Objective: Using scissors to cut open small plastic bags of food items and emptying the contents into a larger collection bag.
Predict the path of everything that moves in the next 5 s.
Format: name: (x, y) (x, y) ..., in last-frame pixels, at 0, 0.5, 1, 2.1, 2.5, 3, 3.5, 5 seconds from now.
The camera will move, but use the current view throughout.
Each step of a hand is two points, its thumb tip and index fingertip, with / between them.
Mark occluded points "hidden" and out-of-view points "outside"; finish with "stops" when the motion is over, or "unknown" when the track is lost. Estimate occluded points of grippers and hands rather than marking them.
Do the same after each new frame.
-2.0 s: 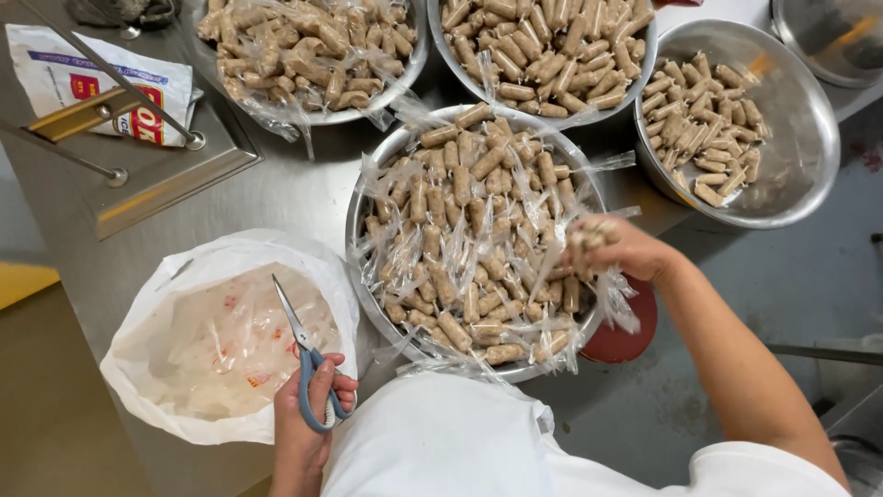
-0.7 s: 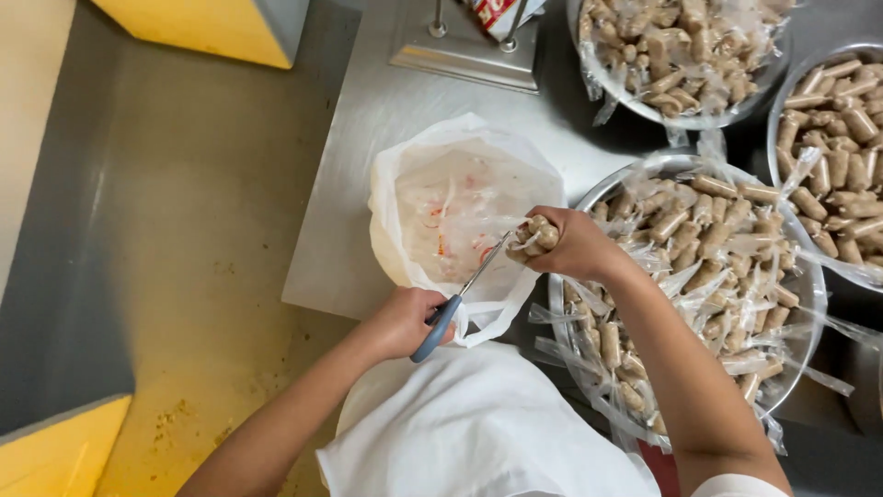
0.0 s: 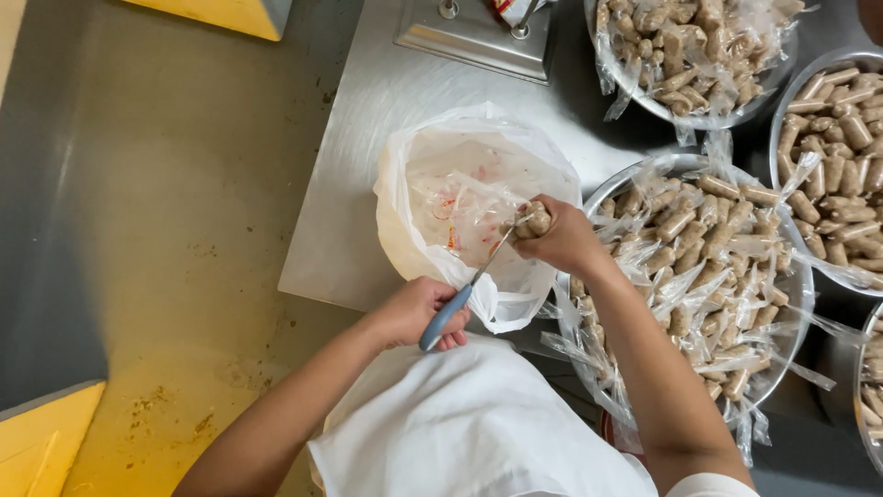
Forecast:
blue-handled scissors: (465, 291) (458, 288) (457, 289) (462, 287) (473, 301) (501, 299) (500, 302) (490, 287)
bunch of plastic-wrapped sausages: (533, 220) (522, 223) (518, 224) (525, 237) (566, 196) (573, 184) (574, 187) (563, 211)
left hand: (468, 322)/(466, 322) (465, 316)/(460, 322) (461, 319)/(457, 323) (460, 322)/(458, 317) (484, 336)/(489, 338) (513, 322)/(513, 339) (513, 330)/(514, 344) (502, 310)/(503, 322)
right hand: (513, 253)/(517, 218) (514, 249)/(516, 214) (519, 244)/(518, 214) (509, 266)/(511, 231) (538, 181)/(559, 205) (584, 168)/(573, 158) (586, 175)/(577, 160) (561, 199)/(570, 203)

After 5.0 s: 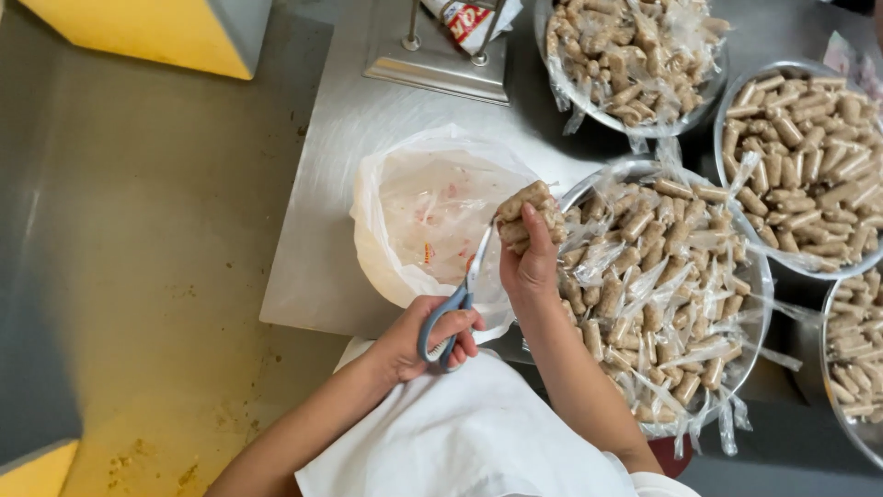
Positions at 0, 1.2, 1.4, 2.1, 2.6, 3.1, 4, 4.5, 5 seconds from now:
blue-handled scissors: (464, 293) (553, 296) (565, 303) (566, 316) (559, 305) (571, 307) (552, 304) (510, 293) (442, 302)
bunch of plastic-wrapped sausages: hidden (729, 332) (763, 361) (811, 278) (846, 261) (731, 237) (749, 225) (608, 217) (524, 235)
left hand: (476, 313)/(480, 325) (561, 318)/(561, 328) (574, 325)/(574, 335) (581, 335)/(577, 342) (574, 324)/(570, 329) (586, 327)/(583, 331) (566, 328)/(562, 326) (509, 328)/(493, 312) (445, 334)/(440, 332)
right hand: (525, 206)/(534, 209) (710, 330)/(738, 326) (776, 376)/(778, 360) (783, 286)/(793, 272) (824, 246)/(834, 249) (731, 267)/(721, 233) (743, 238)/(755, 229) (583, 252)/(594, 209) (514, 276)/(509, 241)

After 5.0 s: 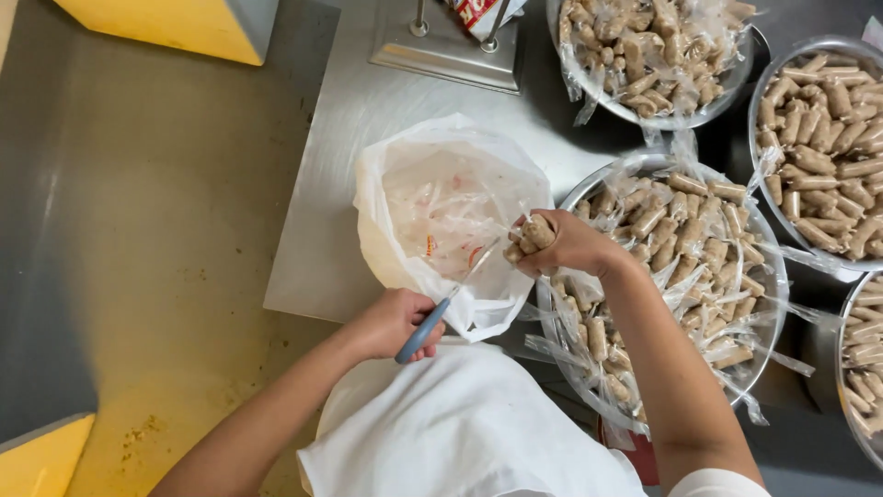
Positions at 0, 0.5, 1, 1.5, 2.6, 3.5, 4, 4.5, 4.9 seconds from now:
blue-handled scissors: (444, 304) (445, 306) (429, 307) (427, 305) (487, 293) (477, 295) (473, 291) (471, 292) (452, 273)
bunch of plastic-wrapped sausages: (531, 237) (523, 255) (520, 246) (501, 252) (544, 180) (551, 195) (544, 215) (558, 220) outside
left hand: (446, 337)/(442, 334) (442, 339)/(442, 338) (421, 345)/(421, 341) (427, 338)/(422, 337) (498, 318)/(497, 334) (487, 330)/(486, 331) (484, 318)/(484, 326) (482, 316)/(484, 329) (461, 294)/(466, 306)
right hand: (519, 279)/(516, 242) (517, 293)/(499, 242) (525, 273)/(521, 245) (524, 255)/(516, 242) (545, 168)/(544, 163) (565, 181)/(560, 175) (554, 205)/(554, 189) (550, 212)/(568, 205) outside

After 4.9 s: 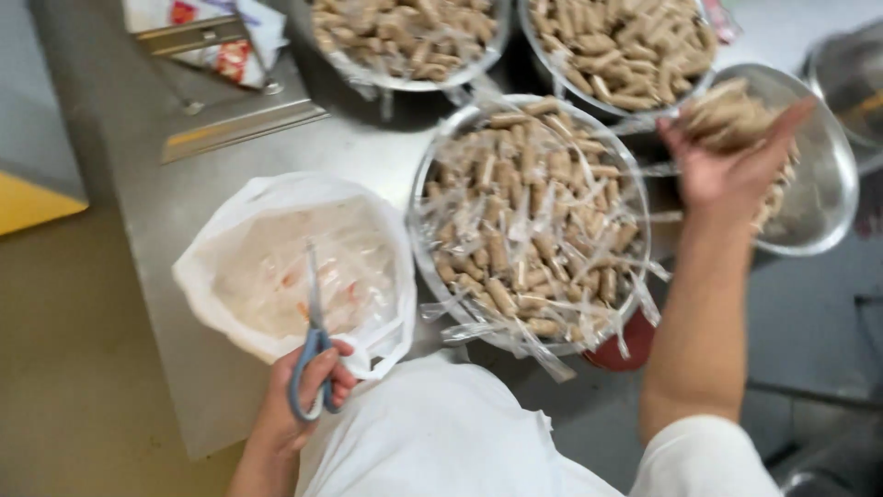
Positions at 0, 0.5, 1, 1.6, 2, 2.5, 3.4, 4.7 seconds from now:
blue-handled scissors: (316, 334) (384, 305) (419, 300) (439, 287) (455, 285) (427, 286) (441, 299) (370, 333)
bunch of plastic-wrapped sausages: hidden (597, 219) (657, 165) (639, 104) (567, 113) (534, 107) (543, 108) (454, 218)
left hand: (334, 349)/(350, 353) (400, 321)/(412, 328) (438, 316)/(444, 319) (465, 309)/(467, 302) (479, 302)/(475, 292) (449, 301)/(446, 296) (464, 307)/(459, 298) (382, 373)/(370, 348)
right hand: (804, 99)/(744, 114) (588, 211)/(606, 233) (647, 170)/(652, 155) (613, 114)/(623, 114) (564, 126)/(575, 114) (555, 125)/(538, 99) (547, 131)/(544, 108) (440, 239)/(429, 197)

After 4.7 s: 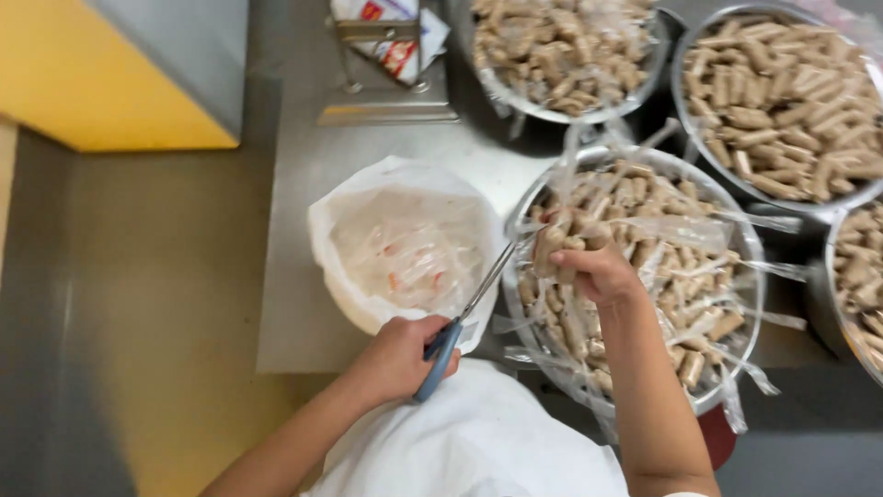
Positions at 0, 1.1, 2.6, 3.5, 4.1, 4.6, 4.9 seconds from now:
blue-handled scissors: (458, 322) (397, 339) (386, 332) (425, 328) stops
bunch of plastic-wrapped sausages: (566, 246) (465, 266) (454, 275) (480, 202) (488, 211) (488, 216) (481, 220)
left hand: (459, 360)/(452, 335) (391, 372)/(382, 369) (385, 364)/(379, 365) (435, 356)/(442, 369) (424, 349)/(432, 365) (429, 364)/(435, 372) (430, 355)/(437, 370)
right hand: (546, 261)/(548, 220) (470, 297)/(446, 264) (456, 310)/(455, 284) (484, 188)/(481, 184) (489, 195)/(487, 197) (492, 199)/(485, 203) (484, 203)/(480, 204)

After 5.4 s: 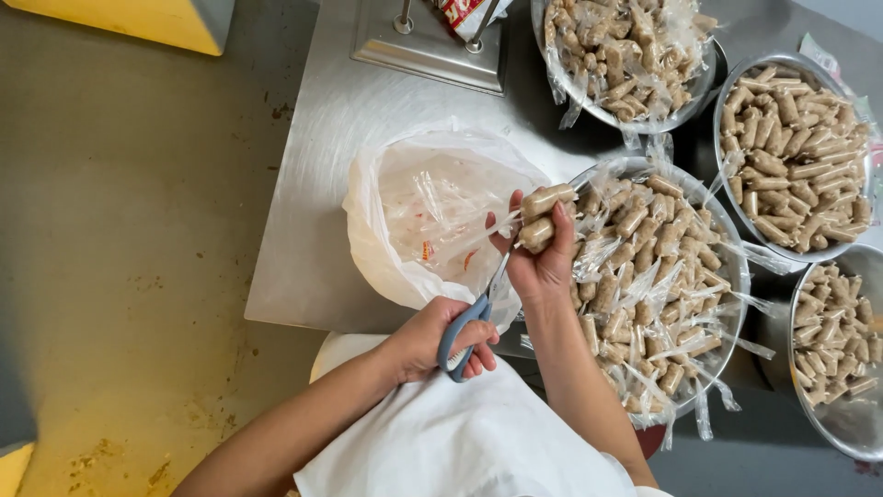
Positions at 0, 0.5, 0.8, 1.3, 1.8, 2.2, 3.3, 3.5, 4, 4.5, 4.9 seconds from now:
blue-handled scissors: (481, 302) (482, 297) (481, 302) (511, 312) (439, 270) (414, 171) (504, 116) (480, 172) (489, 188) (523, 236) (536, 260)
white plastic collection bag: (443, 222) (443, 222) (443, 222) (443, 222) (443, 222) (443, 222) (464, 178) (484, 180) (463, 187) stops
bunch of plastic-wrapped sausages: (546, 217) (542, 219) (551, 220) (591, 258) outside hidden hidden hidden hidden hidden hidden
left hand: (499, 326)/(496, 341) (500, 320)/(499, 334) (495, 327)/(496, 339) (519, 339)/(517, 351) (453, 295)/(454, 298) (429, 185)/(414, 143) (482, 151)/(489, 113) (465, 203)/(469, 172) (485, 226)/(487, 179) (511, 267)/(524, 230) (521, 287)/(538, 252)
right hand: (556, 204)/(543, 195) (559, 205)/(545, 196) (561, 209)/(554, 205) (594, 248)/(591, 249) outside (535, 200)/(573, 142) (487, 249)/(495, 228) (523, 231)/(541, 201) (650, 287)/(652, 303) (623, 335)/(631, 330) (605, 349)/(605, 335)

